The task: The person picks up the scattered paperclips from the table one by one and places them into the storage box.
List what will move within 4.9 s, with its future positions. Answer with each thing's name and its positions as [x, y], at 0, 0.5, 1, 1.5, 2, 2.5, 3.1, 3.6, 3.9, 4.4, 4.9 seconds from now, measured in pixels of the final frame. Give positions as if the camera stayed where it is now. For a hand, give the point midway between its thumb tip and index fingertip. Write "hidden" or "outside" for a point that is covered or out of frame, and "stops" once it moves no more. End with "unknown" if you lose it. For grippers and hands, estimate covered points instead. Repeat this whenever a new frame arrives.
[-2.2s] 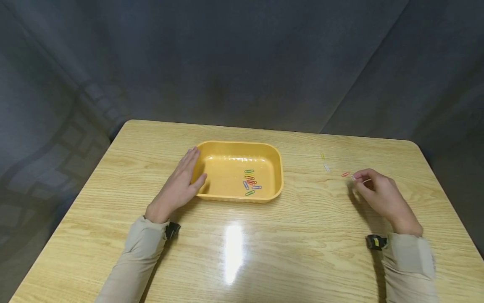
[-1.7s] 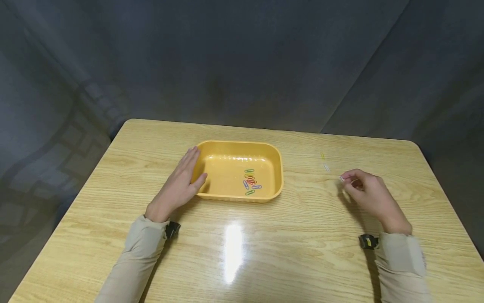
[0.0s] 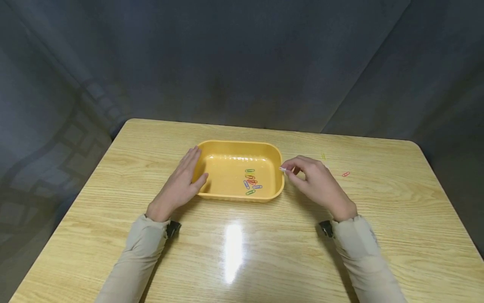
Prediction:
white paperclip: [283, 169] [268, 169] [250, 173] [241, 176] [236, 179] [236, 182] [237, 186] stops
right hand: [287, 171] [270, 172] [254, 174] [244, 177] [239, 180] [237, 184] [239, 182] [243, 177] [250, 172] [269, 164] [288, 164]

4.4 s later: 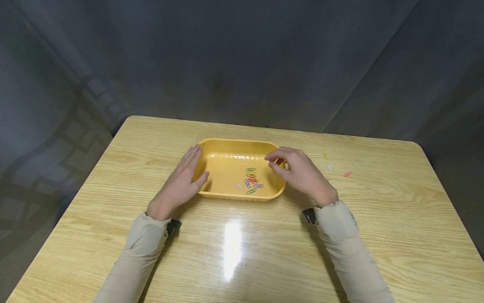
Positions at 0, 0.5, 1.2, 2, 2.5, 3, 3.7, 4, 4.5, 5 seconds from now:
right hand: [271, 164] [290, 164] [313, 168] [331, 175] [338, 179] [342, 178] [349, 178] [351, 178] [355, 180] [357, 182]

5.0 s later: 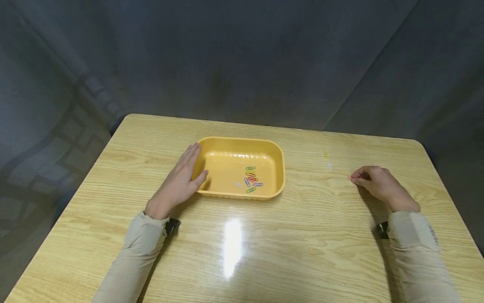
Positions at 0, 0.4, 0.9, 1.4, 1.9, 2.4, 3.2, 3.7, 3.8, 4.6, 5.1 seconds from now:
red paperclip: [351, 178] [351, 178] [350, 178] [349, 179] [346, 177] [337, 174] [312, 169] [293, 165] [288, 166] [254, 168] [242, 171]
right hand: [358, 181] [358, 181] [357, 182] [355, 183] [351, 181] [341, 176] [316, 172] [296, 168] [292, 167] [257, 170] [245, 174]

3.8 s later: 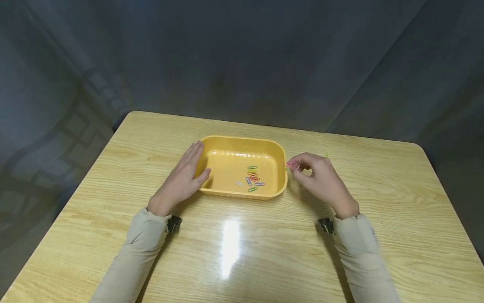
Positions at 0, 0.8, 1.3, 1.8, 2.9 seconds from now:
red paperclip: [290, 166] [257, 168] [245, 170] [241, 175] [247, 183]
right hand: [294, 167] [259, 170] [248, 173] [245, 177] [252, 173]

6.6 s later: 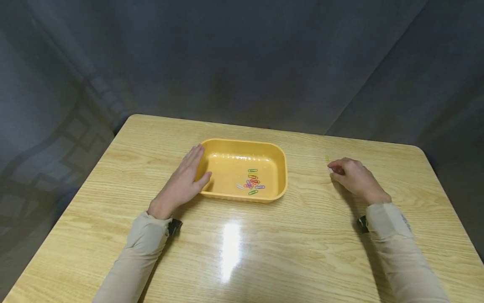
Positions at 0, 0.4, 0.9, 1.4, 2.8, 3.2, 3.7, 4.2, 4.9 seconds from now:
white paperclip: [331, 170] [331, 171] [332, 173] [330, 174] [312, 174] [303, 173] [292, 172] [276, 169] [254, 174]
right hand: [334, 171] [334, 172] [335, 176] [335, 176] [318, 178] [312, 175] [300, 173] [283, 171] [259, 175]

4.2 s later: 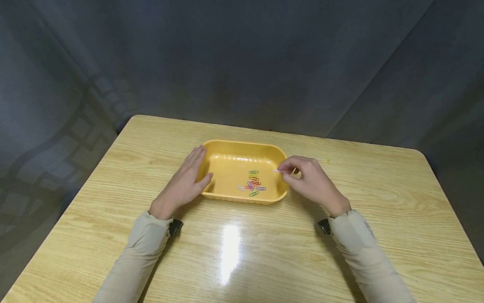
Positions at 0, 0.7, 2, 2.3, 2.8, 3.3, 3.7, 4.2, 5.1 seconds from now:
white paperclip: [277, 171] [255, 175] [242, 184] stops
right hand: [284, 173] [260, 176] [246, 184] [247, 183] [247, 180] [258, 171] [270, 165] [282, 162] [304, 163]

